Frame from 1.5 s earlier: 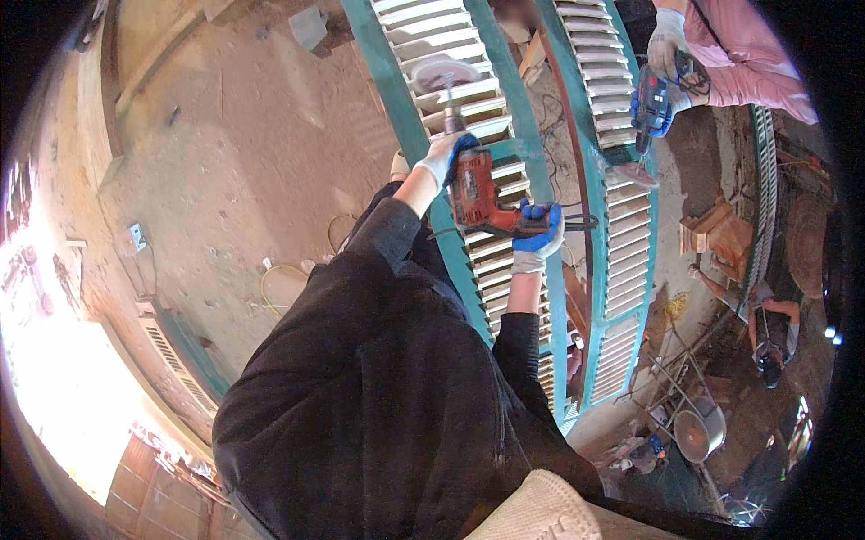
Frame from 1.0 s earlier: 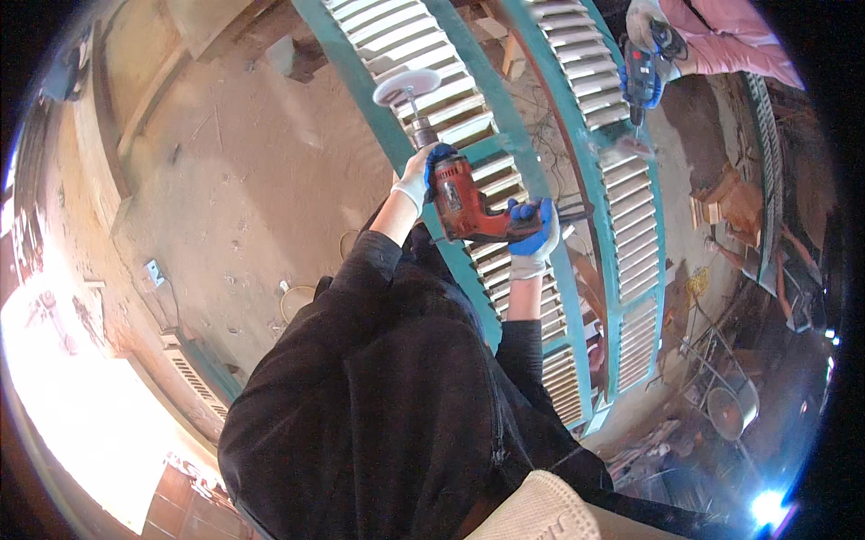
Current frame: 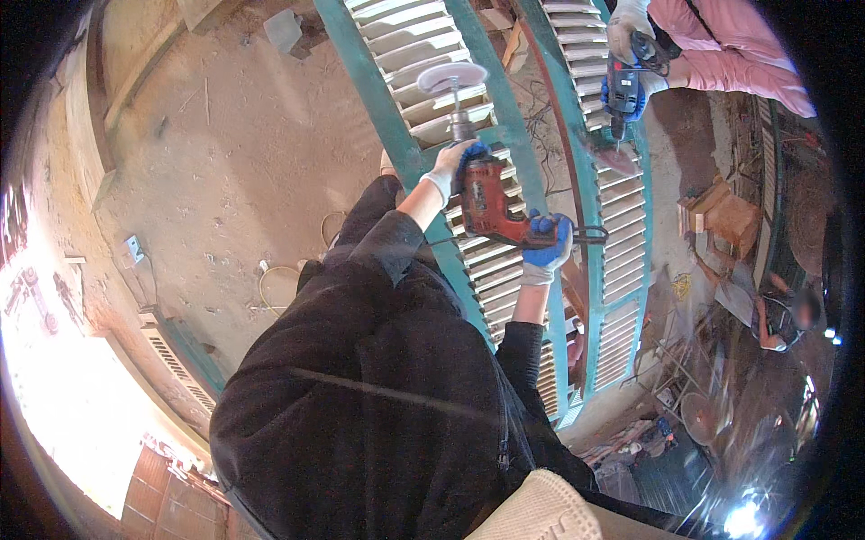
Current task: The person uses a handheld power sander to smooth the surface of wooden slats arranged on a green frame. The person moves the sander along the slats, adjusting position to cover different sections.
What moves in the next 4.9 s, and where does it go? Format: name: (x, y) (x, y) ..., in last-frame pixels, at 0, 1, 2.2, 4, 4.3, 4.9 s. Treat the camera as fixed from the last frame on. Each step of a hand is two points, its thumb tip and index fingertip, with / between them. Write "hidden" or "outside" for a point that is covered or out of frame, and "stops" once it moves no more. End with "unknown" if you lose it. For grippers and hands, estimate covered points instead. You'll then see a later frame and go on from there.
red power drill with sanding disc: (484, 197) (456, 208) (495, 189) (493, 217) (474, 218) (485, 200)
left hand: (473, 139)/(479, 147) (447, 147)/(452, 155) (477, 134)/(485, 144) (489, 156)/(490, 163) (464, 164)/(466, 170) (476, 142)/(475, 151)
right hand: (569, 220)/(556, 223) (538, 224)/(527, 227) (583, 202)/(571, 204) (579, 243)/(569, 243) (554, 239)/(545, 239) (568, 229)/(556, 230)

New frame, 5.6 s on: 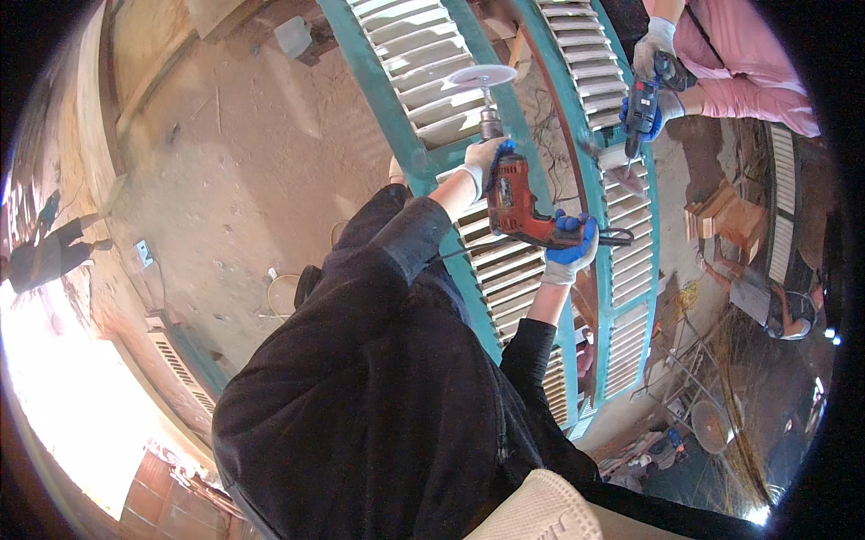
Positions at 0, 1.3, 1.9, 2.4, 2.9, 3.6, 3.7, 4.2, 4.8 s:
red power drill with sanding disc: (511, 194) (487, 219) (513, 203) (496, 210) (477, 217) (506, 225) (504, 237) (492, 230) (500, 230)
left hand: (504, 137)/(504, 145) (465, 168)/(474, 174) (508, 144)/(510, 153) (474, 158)/(482, 166) (462, 164)/(464, 170) (493, 165)/(495, 172) (492, 177)/(495, 183) (482, 173)/(483, 180) (483, 175)/(488, 181)
right hand: (595, 221)/(581, 220) (573, 230)/(563, 232) (600, 226)/(587, 225) (581, 217)/(572, 217) (562, 231)/(549, 232) (595, 246)/(581, 246) (592, 257)/(578, 257) (572, 253)/(560, 253) (578, 246)/(569, 246)

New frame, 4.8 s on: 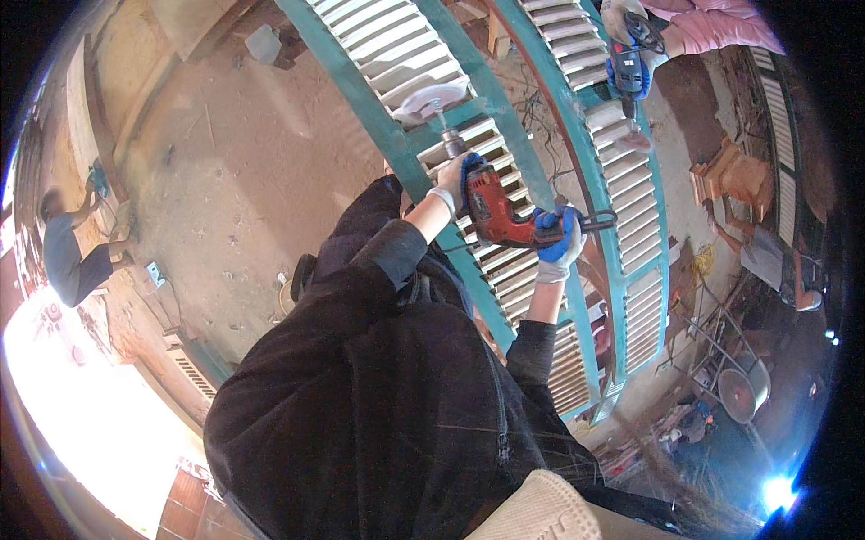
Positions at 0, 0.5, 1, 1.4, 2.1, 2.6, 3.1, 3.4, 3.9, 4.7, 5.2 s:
red power drill with sanding disc: (488, 204) (503, 199) (473, 209) (503, 199) (462, 202) (477, 204) (485, 205) (433, 234) (273, 208) (308, 239) (461, 300)
left hand: (465, 151)/(471, 156) (473, 144)/(480, 149) (459, 154)/(462, 160) (485, 142)/(490, 148) (438, 149)/(447, 154) (455, 148)/(461, 155) (471, 148)/(476, 156) (428, 182)/(436, 190) (276, 178)/(272, 185) (306, 182)/(307, 194) (434, 236)/(445, 238)
right hand: (570, 209)/(561, 210) (583, 206)/(572, 208) (564, 215)/(554, 218) (585, 215)/(575, 216) (554, 209)/(547, 207) (574, 206)/(559, 209) (571, 219)/(561, 218) (525, 265)/(518, 264) (282, 266)/(297, 251) (348, 280)/(358, 272) (552, 309)/(543, 310)

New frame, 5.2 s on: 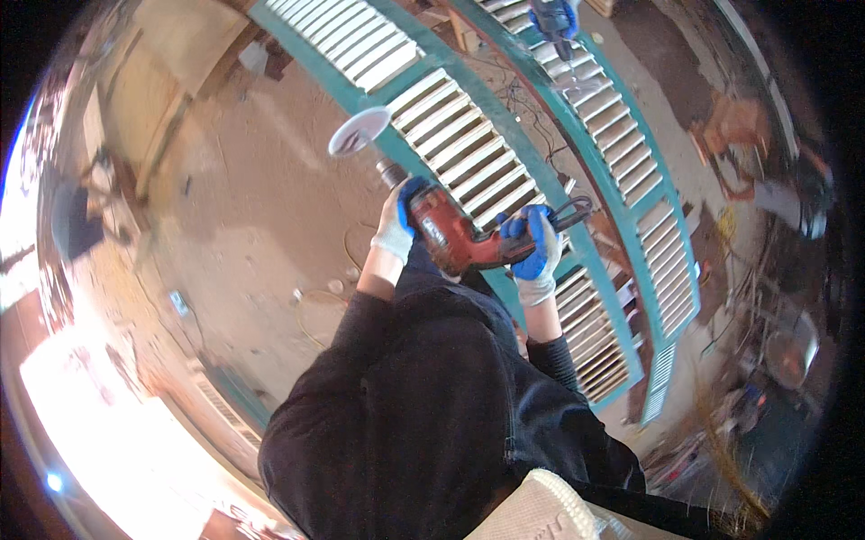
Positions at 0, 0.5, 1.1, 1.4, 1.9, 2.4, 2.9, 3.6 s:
red power drill with sanding disc: (442, 227) (489, 178) (474, 174) (493, 160) (499, 173) (482, 180) (513, 159) (470, 185)
left hand: (411, 177)/(422, 178) (450, 137)/(460, 142) (445, 133)/(453, 138) (467, 116)/(471, 122) (479, 128)/(482, 135) (454, 138)/(459, 144) (476, 122)/(482, 127) (451, 139)/(454, 145)
right hand: (537, 210)/(528, 213) (562, 156)/(558, 163) (556, 153)/(553, 157) (572, 150)/(567, 154) (577, 171)/(569, 171) (554, 156)/(550, 163) (579, 125)/(574, 132) (552, 165)/(544, 171)

